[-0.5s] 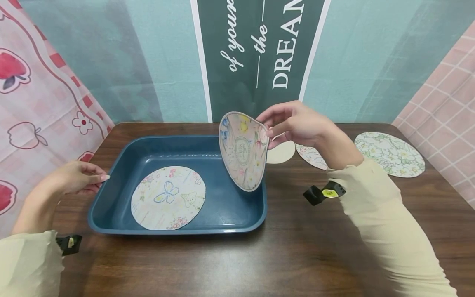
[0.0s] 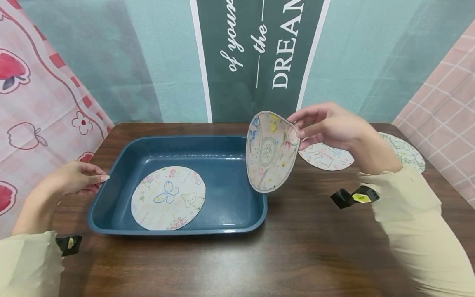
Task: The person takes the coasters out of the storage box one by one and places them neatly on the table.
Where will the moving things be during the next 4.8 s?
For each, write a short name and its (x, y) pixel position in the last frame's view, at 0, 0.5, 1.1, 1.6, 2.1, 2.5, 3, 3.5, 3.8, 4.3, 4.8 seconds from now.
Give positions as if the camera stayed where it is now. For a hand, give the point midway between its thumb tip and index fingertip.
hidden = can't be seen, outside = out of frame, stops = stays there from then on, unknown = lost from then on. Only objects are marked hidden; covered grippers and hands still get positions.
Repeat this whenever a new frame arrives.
floral coaster with green central emblem: (270, 152) (283, 167) (290, 176) (295, 176) (296, 187) stops
right hand: (298, 129) (322, 142) (331, 158) (327, 170) (327, 177) (328, 176) (327, 175) (325, 178) (325, 178) (327, 178) (330, 176)

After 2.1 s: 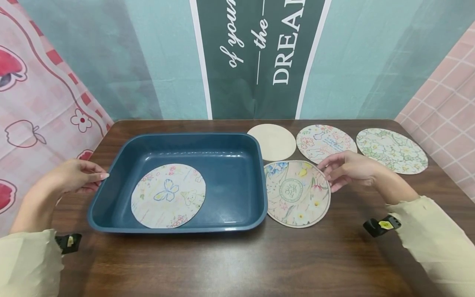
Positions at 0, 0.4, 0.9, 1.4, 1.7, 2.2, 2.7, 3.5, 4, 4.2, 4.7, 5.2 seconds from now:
right hand: (328, 177) (329, 176) (328, 174) (325, 177) (326, 177) (328, 177) (331, 175) (321, 148) (301, 138) (293, 137) (276, 136) (257, 134)

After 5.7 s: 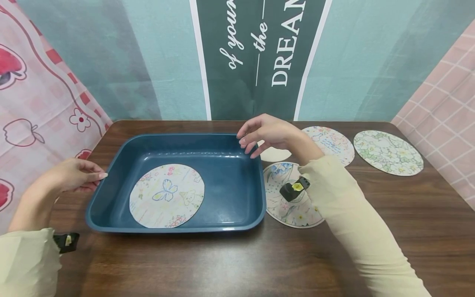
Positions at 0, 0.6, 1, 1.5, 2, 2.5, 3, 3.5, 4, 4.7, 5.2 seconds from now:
pale coaster with blue butterfly: (167, 196) (167, 196) (167, 196) (167, 196) (167, 196) (167, 196) (167, 196) (166, 196) (164, 196) (165, 195) (173, 186)
right hand: (244, 141) (230, 148) (219, 152) (206, 159) (198, 168) (199, 174) (198, 175) (197, 173) (194, 177) (197, 178) (201, 167)

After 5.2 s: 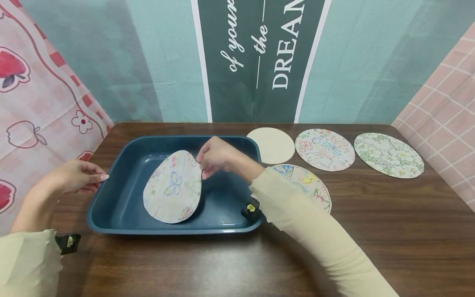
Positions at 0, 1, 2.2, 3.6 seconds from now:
pale coaster with blue butterfly: (173, 186) (222, 163) (264, 157) (325, 149)
left hand: (107, 181) (106, 181) (108, 181) (101, 164)
right hand: (202, 167) (241, 139) (297, 138) (375, 142)

